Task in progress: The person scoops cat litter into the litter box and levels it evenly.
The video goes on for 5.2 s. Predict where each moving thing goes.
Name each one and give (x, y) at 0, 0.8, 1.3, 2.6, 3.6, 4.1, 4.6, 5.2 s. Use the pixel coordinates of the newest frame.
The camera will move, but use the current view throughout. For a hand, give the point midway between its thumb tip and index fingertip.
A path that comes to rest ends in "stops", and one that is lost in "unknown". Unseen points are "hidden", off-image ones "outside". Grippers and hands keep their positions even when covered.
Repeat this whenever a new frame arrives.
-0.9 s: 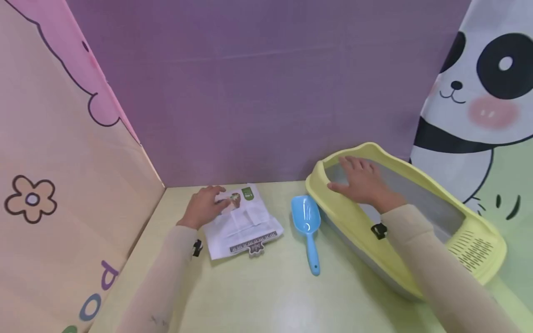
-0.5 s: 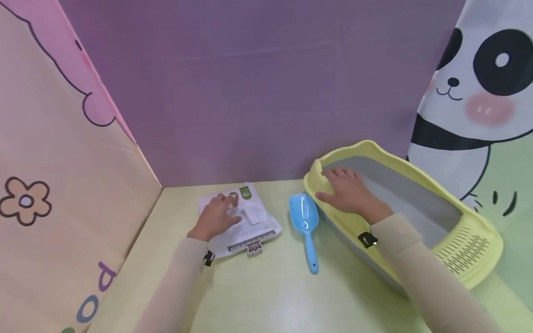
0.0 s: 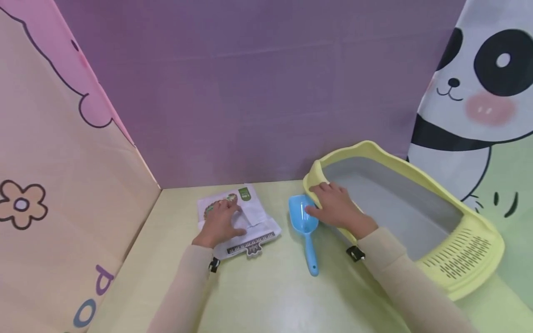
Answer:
long patterned bag clip: (252, 244) (252, 244) (252, 244) (258, 237) (257, 237) (259, 238) (262, 242) (275, 252)
right hand: (309, 199) (285, 236) (273, 247) (264, 244) (263, 244) (264, 243) (269, 240) (280, 246)

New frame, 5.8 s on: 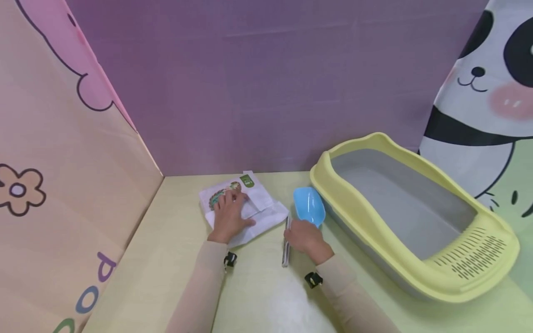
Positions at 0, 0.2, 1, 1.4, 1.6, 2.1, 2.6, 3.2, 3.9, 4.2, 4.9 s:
blue plastic scoop: (311, 216) (311, 216) (311, 216) (312, 213) (312, 216) (309, 215) (307, 202) (301, 189) (294, 198) (294, 199) (299, 196)
left hand: (253, 209) (253, 209) (252, 206) (250, 205) (246, 203) (234, 212) (242, 212) (258, 228) (274, 243) (261, 242) (265, 235)
right hand: (291, 235) (291, 232) (295, 224) (315, 215) (315, 226) (312, 233) (310, 217) (301, 211) (301, 223) (306, 225) (312, 222)

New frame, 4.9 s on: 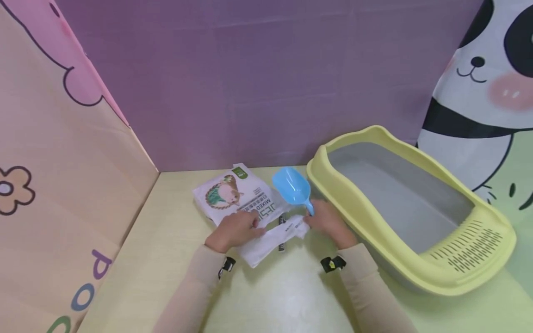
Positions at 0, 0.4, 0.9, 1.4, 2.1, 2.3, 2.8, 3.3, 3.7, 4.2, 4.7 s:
blue plastic scoop: (296, 191) (296, 194) (295, 196) (291, 193) (310, 188) (312, 180) (294, 191) (294, 188) (294, 185) (292, 188) (282, 187)
left hand: (262, 230) (261, 228) (260, 226) (258, 220) (260, 220) (263, 223) (266, 222) (270, 221) (271, 219) (269, 213) (272, 213)
right hand: (309, 217) (309, 220) (308, 220) (308, 208) (328, 208) (323, 203) (301, 213) (296, 211) (295, 211) (297, 214) (291, 208)

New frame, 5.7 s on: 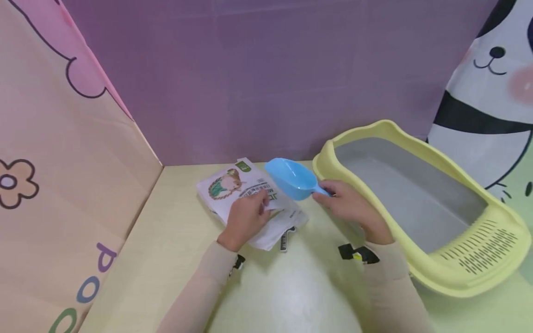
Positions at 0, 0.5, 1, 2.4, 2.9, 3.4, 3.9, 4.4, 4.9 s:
blue plastic scoop: (299, 181) (318, 195) (320, 187) (296, 210) (294, 210) (294, 211) (294, 213) (290, 211) (285, 205)
left hand: (269, 207) (266, 198) (268, 191) (272, 196) stops
right hand: (317, 198) (342, 206) (344, 199) (318, 220) (312, 217) (312, 212) (315, 213) (307, 215) (296, 212)

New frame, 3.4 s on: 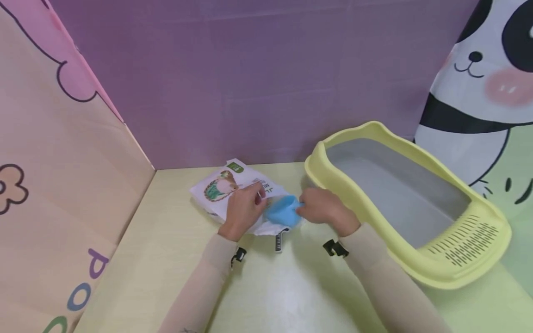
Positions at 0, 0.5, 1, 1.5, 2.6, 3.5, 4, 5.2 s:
blue plastic scoop: (287, 211) (288, 212) (283, 211) (278, 205) (278, 204) (277, 202) (277, 203) (283, 208)
left hand: (266, 198) (266, 197) (266, 197) (266, 195) (267, 197) (274, 205) stops
right hand: (305, 211) (308, 212) (301, 214) (289, 212) (282, 212) (286, 211) (287, 212) (296, 219)

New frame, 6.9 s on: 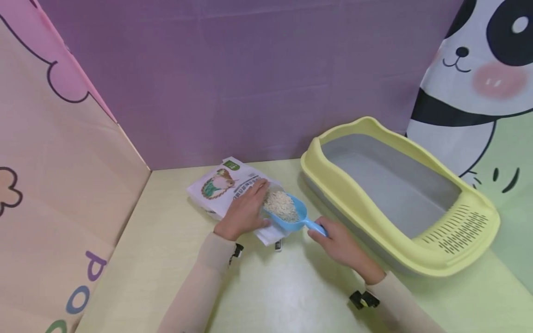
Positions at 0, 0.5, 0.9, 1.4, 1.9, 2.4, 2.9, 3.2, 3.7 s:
blue plastic scoop: (292, 214) (304, 207) (322, 190) (353, 162) (373, 154) (382, 162) (388, 171) (390, 181) (388, 188)
right hand: (312, 233) (326, 229) (347, 212) (378, 185) (398, 175) (403, 179) (412, 186) (413, 193) (408, 198)

